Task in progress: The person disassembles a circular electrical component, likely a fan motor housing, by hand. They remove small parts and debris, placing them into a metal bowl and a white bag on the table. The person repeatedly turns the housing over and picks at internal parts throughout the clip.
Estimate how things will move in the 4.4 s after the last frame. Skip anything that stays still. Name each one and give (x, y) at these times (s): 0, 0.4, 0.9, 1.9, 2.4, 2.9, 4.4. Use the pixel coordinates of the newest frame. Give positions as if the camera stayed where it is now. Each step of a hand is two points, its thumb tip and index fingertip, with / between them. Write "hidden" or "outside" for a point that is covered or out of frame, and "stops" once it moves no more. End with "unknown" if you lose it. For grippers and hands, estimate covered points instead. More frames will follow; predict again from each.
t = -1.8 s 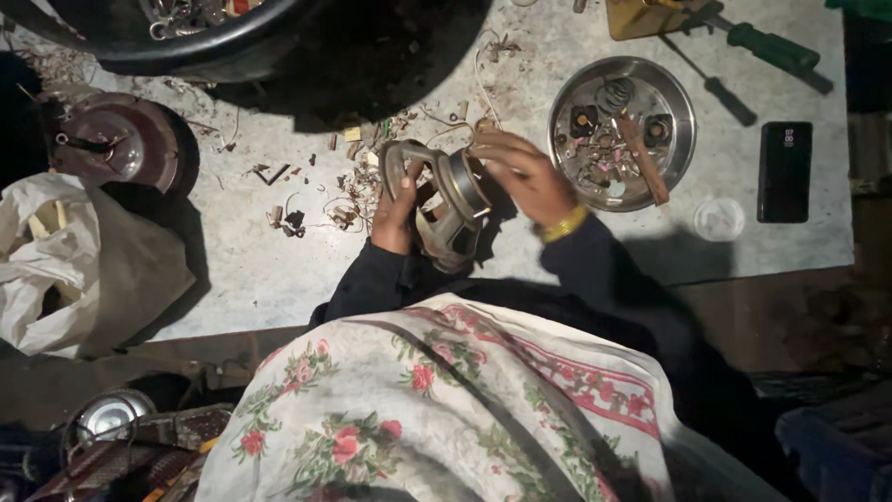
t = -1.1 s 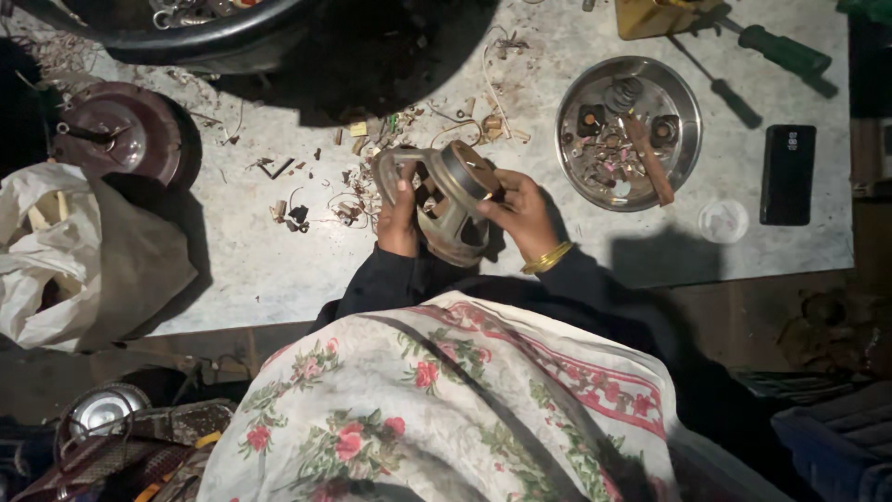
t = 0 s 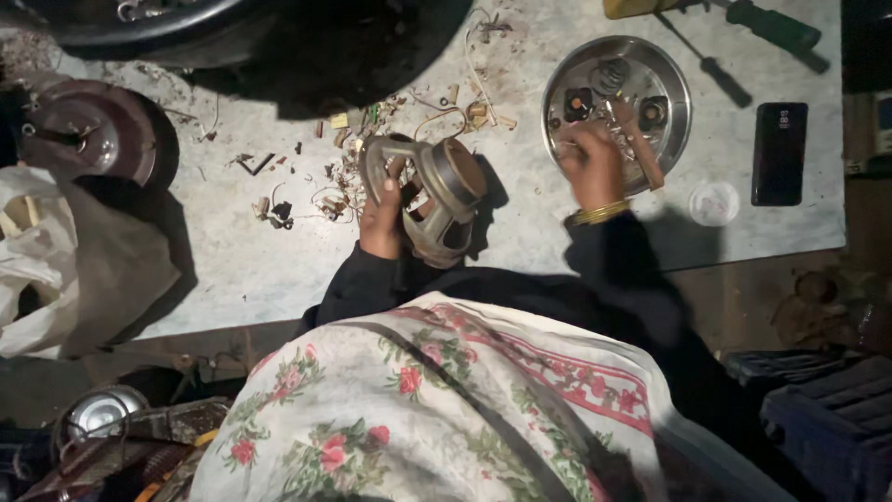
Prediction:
round metal speaker frame with magnet: (429, 195) (428, 199) (263, 241) (281, 263) (316, 232) (340, 219) hidden
pile of wire scraps and debris: (379, 125) (379, 125) (388, 153) stops
left hand: (389, 183)/(397, 163) (391, 187)/(410, 196) (250, 264)/(268, 263) (270, 279)/(293, 280) (280, 250)/(310, 257) (315, 232)/(342, 241) (362, 168)/(379, 168)
right hand: (559, 152)/(558, 136) (520, 216)/(513, 206) (457, 146)/(458, 135) (484, 93)/(487, 69) (379, 217)/(368, 208) (381, 210)/(377, 195) outside

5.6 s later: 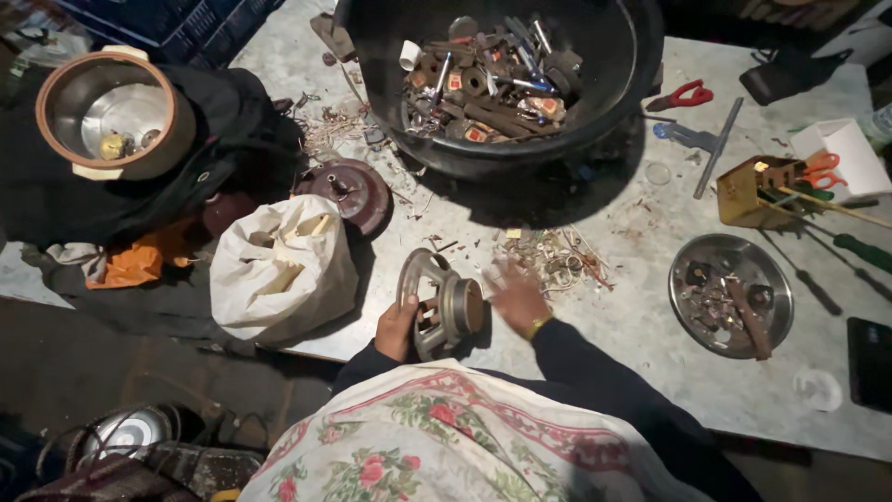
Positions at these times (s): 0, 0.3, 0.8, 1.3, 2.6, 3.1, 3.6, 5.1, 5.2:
round metal speaker frame with magnet: (440, 304) (442, 308) (450, 312) (452, 305) (529, 297) (527, 297) (528, 295) hidden hidden
pile of wire scraps and debris: (551, 259) (569, 262) (522, 259) (516, 264) (521, 257) (521, 257) (521, 257) hidden hidden
left hand: (411, 295)/(420, 313) (412, 303)/(421, 321) (423, 308)/(431, 325) (423, 303)/(432, 319) (532, 333)/(531, 319) (361, 124)/(276, 90) unknown
right hand: (494, 301)/(485, 272) (506, 260)/(508, 259) (521, 274)/(521, 253) (521, 274)/(526, 244) (576, 297)/(570, 271) (576, 295)/(564, 274) (571, 289)/(571, 270) (632, 498)/(592, 483) (632, 499)/(593, 485)

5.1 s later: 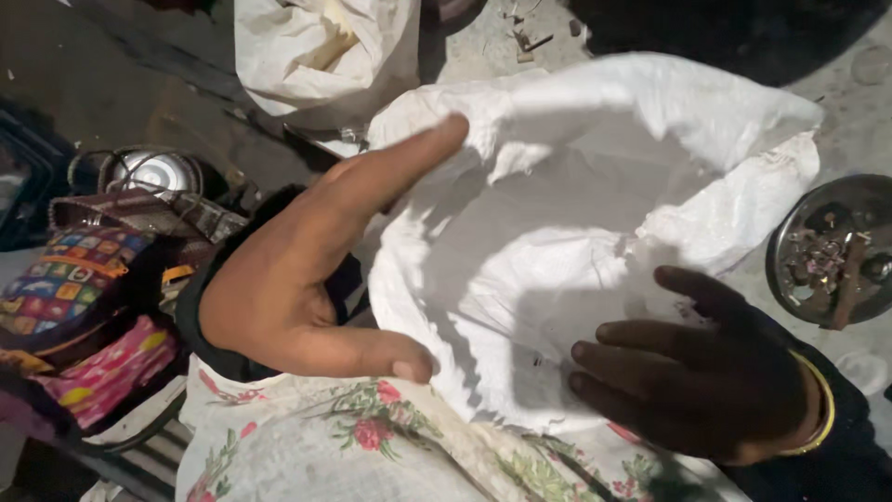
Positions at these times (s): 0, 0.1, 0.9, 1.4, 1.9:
white woven sack with nails: (578, 244) (580, 248) (553, 246) (485, 201) (485, 201)
left hand: (408, 381)/(426, 157) (412, 371)/(439, 199) (337, 414)/(329, 194) (259, 183)/(254, 78) (275, 152)/(277, 60)
right hand: (617, 407)/(587, 383) (616, 407)/(586, 383) (653, 386)/(653, 353) (670, 232)/(707, 191) (643, 210)/(667, 174)

